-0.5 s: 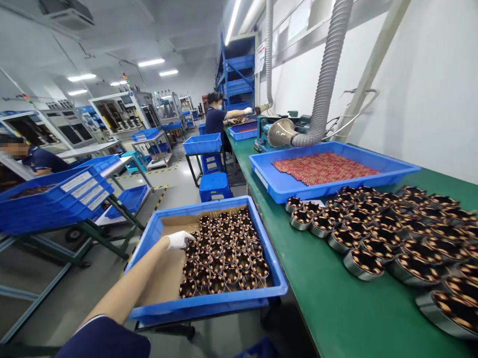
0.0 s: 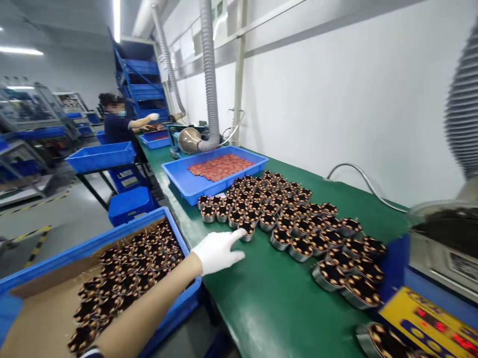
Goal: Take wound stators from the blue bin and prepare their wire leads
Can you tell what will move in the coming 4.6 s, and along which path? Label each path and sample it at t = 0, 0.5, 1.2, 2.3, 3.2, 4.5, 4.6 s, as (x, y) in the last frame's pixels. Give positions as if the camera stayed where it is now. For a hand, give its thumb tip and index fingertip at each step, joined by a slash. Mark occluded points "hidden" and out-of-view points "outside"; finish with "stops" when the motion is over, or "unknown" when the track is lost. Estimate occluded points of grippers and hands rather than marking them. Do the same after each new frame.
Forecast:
copper-wound stator: (246, 231) (298, 354) outside outside outside outside outside
left hand: (238, 248)/(240, 230) outside outside outside outside outside (348, 342)/(339, 335)

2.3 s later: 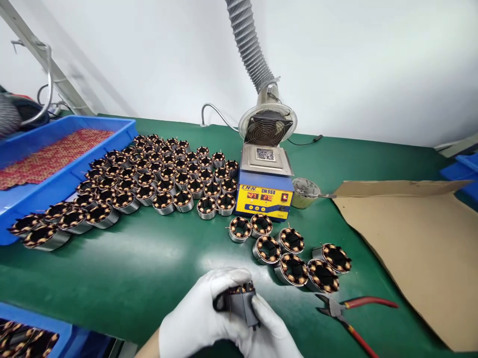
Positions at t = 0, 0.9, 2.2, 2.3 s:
copper-wound stator: (240, 303) (248, 321) (231, 301) (231, 302)
left hand: (246, 329)/(251, 286) (221, 269)/(220, 261) (222, 265)/(221, 261) (210, 251)/(210, 249)
right hand: (250, 295)/(234, 284) (257, 301)/(227, 294) (212, 305)/(229, 293) (213, 306)/(231, 281)

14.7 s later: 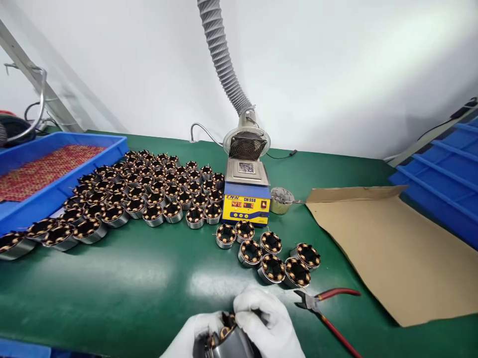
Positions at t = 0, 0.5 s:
copper-wound stator: (228, 340) (229, 312)
left hand: (232, 356)/outside (225, 342)/(234, 288)
right hand: (245, 301)/(246, 312) (236, 301)/(218, 288)

